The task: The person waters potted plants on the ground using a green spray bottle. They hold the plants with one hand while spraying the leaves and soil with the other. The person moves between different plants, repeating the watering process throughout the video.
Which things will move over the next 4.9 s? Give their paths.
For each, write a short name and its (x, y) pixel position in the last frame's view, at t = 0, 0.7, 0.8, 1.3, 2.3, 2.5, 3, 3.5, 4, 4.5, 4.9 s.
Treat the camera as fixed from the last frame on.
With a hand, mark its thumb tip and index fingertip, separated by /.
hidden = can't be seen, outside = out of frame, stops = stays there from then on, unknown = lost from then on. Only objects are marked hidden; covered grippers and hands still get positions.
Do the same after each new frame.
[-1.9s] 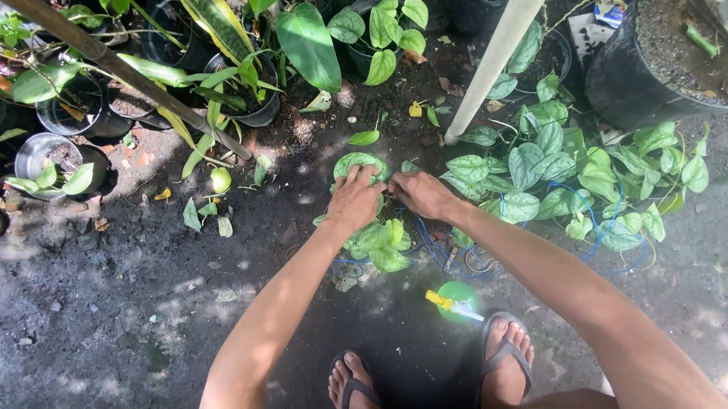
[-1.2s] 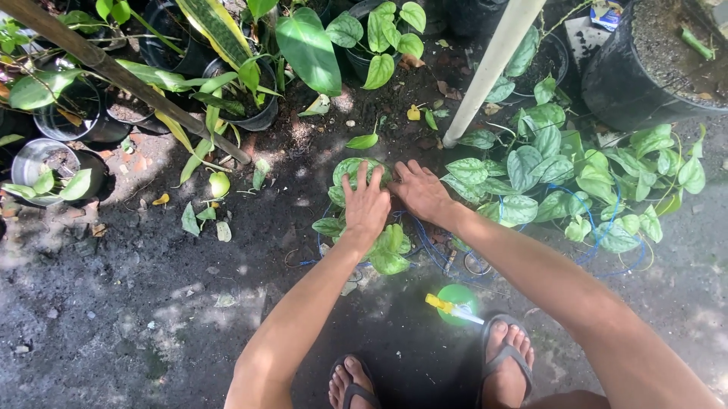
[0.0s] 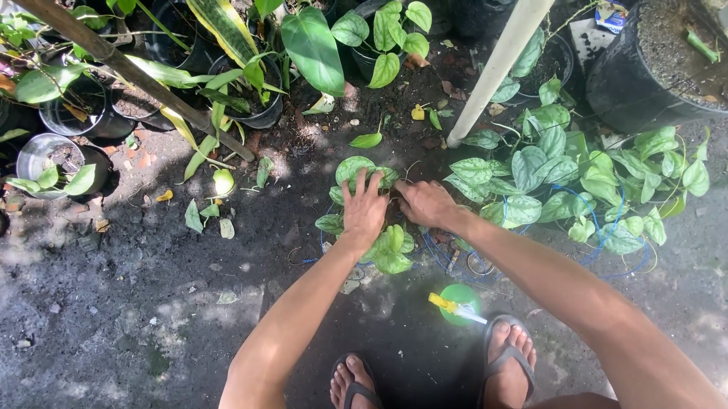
left hand: (382, 209)/(383, 208) (380, 210)/(387, 210) (378, 209)/(386, 208) (378, 207)/(387, 203) (379, 206)/(386, 204) (379, 206)/(385, 204) (378, 208)/(383, 208) (380, 206)/(384, 203) (385, 209)/(383, 198) (383, 206)/(384, 198) (338, 176)/(335, 172)
right hand: (400, 207)/(403, 202) (399, 206)/(401, 199) (399, 206)/(401, 199) (399, 207)/(401, 201) (399, 208)/(402, 206) (394, 207)/(400, 207) (396, 211)/(399, 213) (407, 215)/(405, 214) (407, 221)/(406, 213) (408, 217)/(399, 203) (431, 212)/(443, 217)

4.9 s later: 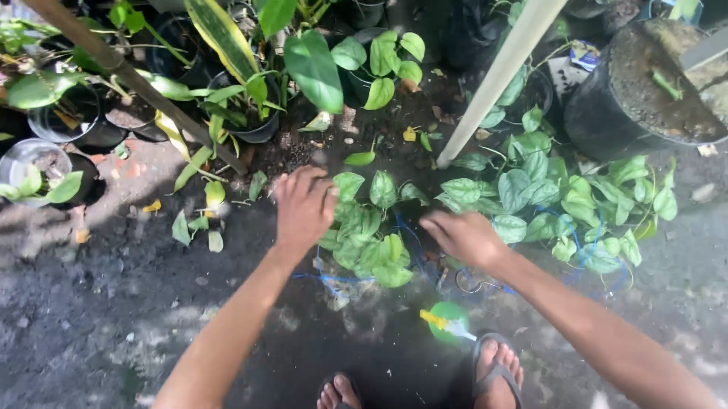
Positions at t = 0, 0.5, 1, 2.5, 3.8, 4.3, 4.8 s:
left hand: (336, 190)/(332, 186) (328, 311)/(331, 303) (353, 268)/(332, 260) (340, 242)/(342, 235) (339, 264)/(348, 255) (329, 247)/(327, 231) (322, 260)/(314, 251)
right hand: (425, 227)/(436, 232) (440, 301)/(431, 289) (399, 254)/(393, 240) (402, 245)/(395, 239) (357, 268)/(359, 235) (354, 271)/(352, 248) (403, 276)/(391, 270)

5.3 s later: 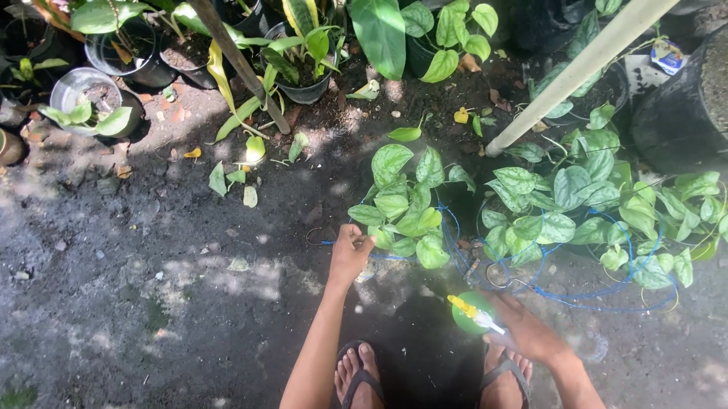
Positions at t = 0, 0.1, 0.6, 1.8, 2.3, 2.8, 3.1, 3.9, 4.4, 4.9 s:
green spray bottle with yellow nozzle: (473, 314) (473, 314) (466, 322) (503, 335) (502, 351) (511, 330) (504, 340) (447, 305) stops
left hand: (373, 236)/(361, 234) (373, 238)/(364, 234) (376, 237)/(368, 228) (338, 231)/(338, 219) (347, 235)/(346, 222) (345, 234)/(345, 223) (347, 236)/(346, 223) (388, 226)/(390, 218) (378, 230)/(389, 225) (376, 224)/(387, 217)
right hand: (478, 330)/(474, 284) (470, 331)/(468, 280) (453, 330)/(458, 297) (503, 316)/(498, 317) (497, 323)/(481, 330) (517, 316)/(501, 308) (510, 324)/(491, 320) (463, 316)/(438, 280) (429, 238)/(420, 213) (433, 239)/(432, 215)

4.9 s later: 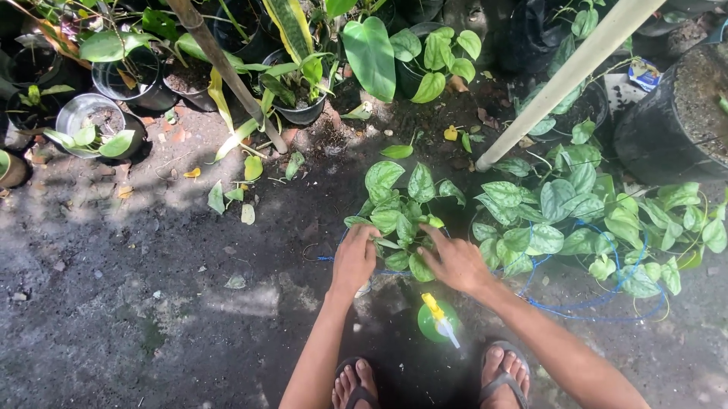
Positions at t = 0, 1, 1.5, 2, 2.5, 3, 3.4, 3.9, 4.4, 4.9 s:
left hand: (368, 242)/(379, 235) (369, 221)/(369, 197) (377, 228)/(389, 227) (389, 217)/(384, 211) (364, 207)/(365, 207) (371, 215)/(372, 208) (362, 203)/(380, 186) (382, 193)/(380, 193) (386, 203)/(385, 201) (376, 214)/(375, 200)
right hand: (423, 256)/(422, 232) (400, 255)/(401, 240) (408, 244)/(406, 211) (408, 250)/(405, 225) (407, 256)/(401, 235) (445, 330)/(430, 296) (442, 349)/(428, 300) (434, 341)/(427, 302) stops

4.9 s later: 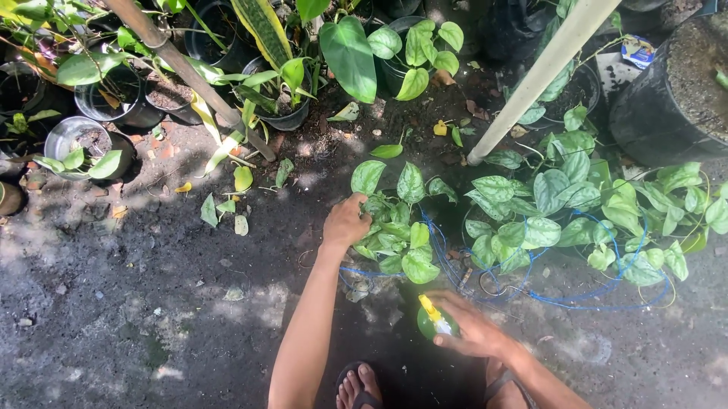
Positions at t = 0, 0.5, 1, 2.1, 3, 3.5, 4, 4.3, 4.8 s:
green spray bottle with yellow nozzle: (436, 320) (436, 320) (436, 320) (436, 320) (436, 320) (434, 350) (508, 330) (489, 376) (491, 335)
left hand: (367, 215)/(366, 200) (363, 208)/(363, 188) (366, 196)/(361, 182) (364, 210)/(376, 194) (358, 213)/(375, 199) (345, 237)/(348, 223) (328, 256)/(332, 246) (336, 272)/(344, 259) (334, 271)/(338, 260)
right hand: (432, 338)/(423, 302) (433, 336)/(423, 299) (432, 336)/(423, 300) (429, 344)/(423, 297) (439, 369)/(428, 298) (420, 378)/(421, 320) (524, 345)/(509, 294) (471, 366)/(465, 350) (505, 351)/(482, 305)

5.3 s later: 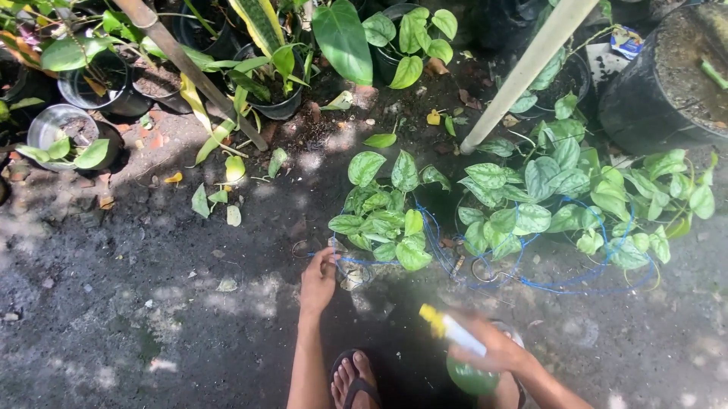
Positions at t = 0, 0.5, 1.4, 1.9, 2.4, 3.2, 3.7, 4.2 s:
green spray bottle with yellow nozzle: (468, 356) (480, 358) (473, 318) (469, 326) (472, 321) (463, 326) (443, 325) (563, 321)
left hand: (331, 261)/(333, 249) (330, 267)/(337, 249) (351, 252)/(344, 240) (403, 254)/(399, 242) (382, 240)/(388, 241) (368, 244)/(367, 231) (361, 237)/(397, 213) (406, 221)/(401, 221)
right hand: (457, 348)/(443, 325) (466, 342)/(448, 334) (496, 284)/(469, 280) (478, 307)/(446, 297) (489, 302)/(459, 300) (474, 313)/(445, 297) (436, 334)/(432, 296) (528, 303)/(518, 288)

